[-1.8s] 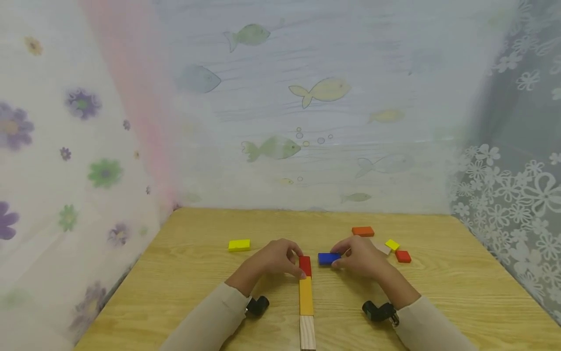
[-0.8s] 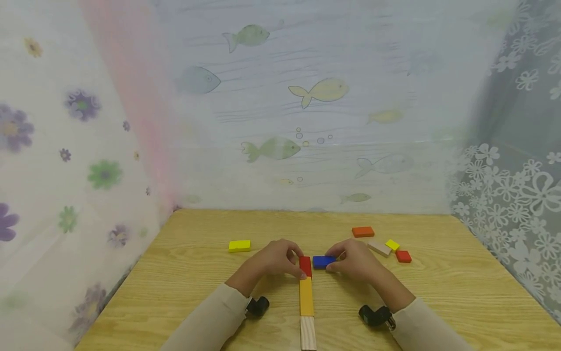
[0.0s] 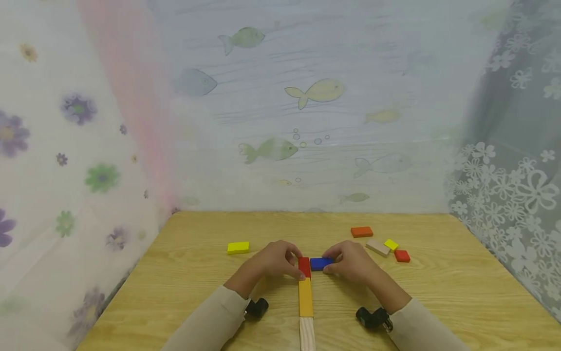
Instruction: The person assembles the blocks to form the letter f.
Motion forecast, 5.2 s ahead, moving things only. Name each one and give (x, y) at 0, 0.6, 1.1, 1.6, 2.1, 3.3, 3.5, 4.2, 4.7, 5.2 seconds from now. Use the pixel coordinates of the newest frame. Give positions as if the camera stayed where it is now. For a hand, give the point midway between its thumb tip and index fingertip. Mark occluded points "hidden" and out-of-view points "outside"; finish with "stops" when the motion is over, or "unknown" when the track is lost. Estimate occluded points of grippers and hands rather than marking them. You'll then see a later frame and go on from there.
left hand: (301, 269) (301, 271) (301, 271) (301, 270) (301, 270) (301, 271) (301, 271) (301, 269) (295, 257) (274, 237)

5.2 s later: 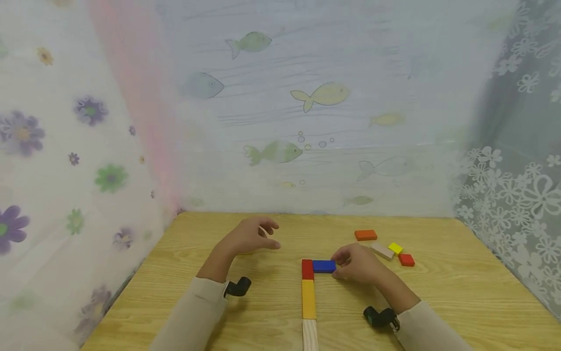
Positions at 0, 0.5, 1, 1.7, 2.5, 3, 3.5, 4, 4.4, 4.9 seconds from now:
long yellow rectangular block: (242, 248) (242, 248) (242, 248) (242, 249) (243, 250) (249, 250) (258, 253) (267, 258) (277, 261) (282, 264)
left hand: (278, 237) (251, 231) (238, 239) (236, 246) (235, 250) (241, 251) (250, 254) (259, 259) (268, 263) (273, 265)

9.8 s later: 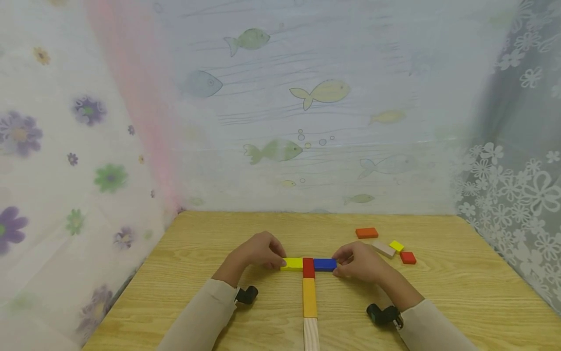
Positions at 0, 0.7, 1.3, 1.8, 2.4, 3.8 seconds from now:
right hand: (330, 268) (330, 267) (330, 268) (330, 266) (329, 266) (359, 220)

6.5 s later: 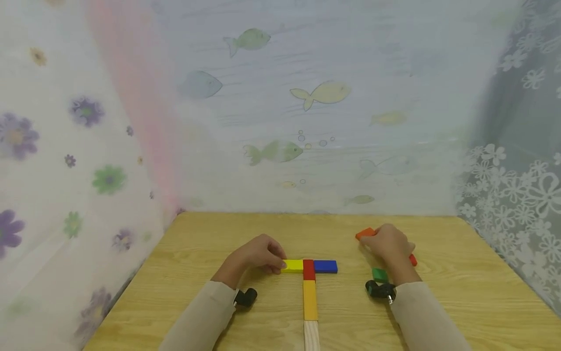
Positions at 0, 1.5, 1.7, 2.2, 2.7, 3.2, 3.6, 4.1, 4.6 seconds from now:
dark orange rectangular block: (366, 234) (342, 225) (337, 225) (329, 227) (321, 231) (316, 237) (313, 240) (310, 244) (309, 246)
right hand: (366, 243) (342, 226) (338, 225) (329, 228) (322, 231) (315, 237) (313, 240) (310, 243) (309, 247)

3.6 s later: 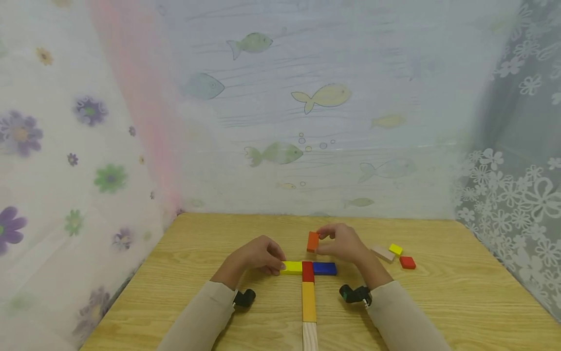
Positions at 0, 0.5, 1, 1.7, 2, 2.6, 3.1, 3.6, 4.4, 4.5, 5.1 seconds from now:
dark orange rectangular block: (313, 242) (310, 246) (309, 248) (307, 250) stops
right hand: (313, 242) (310, 245) (309, 249) stops

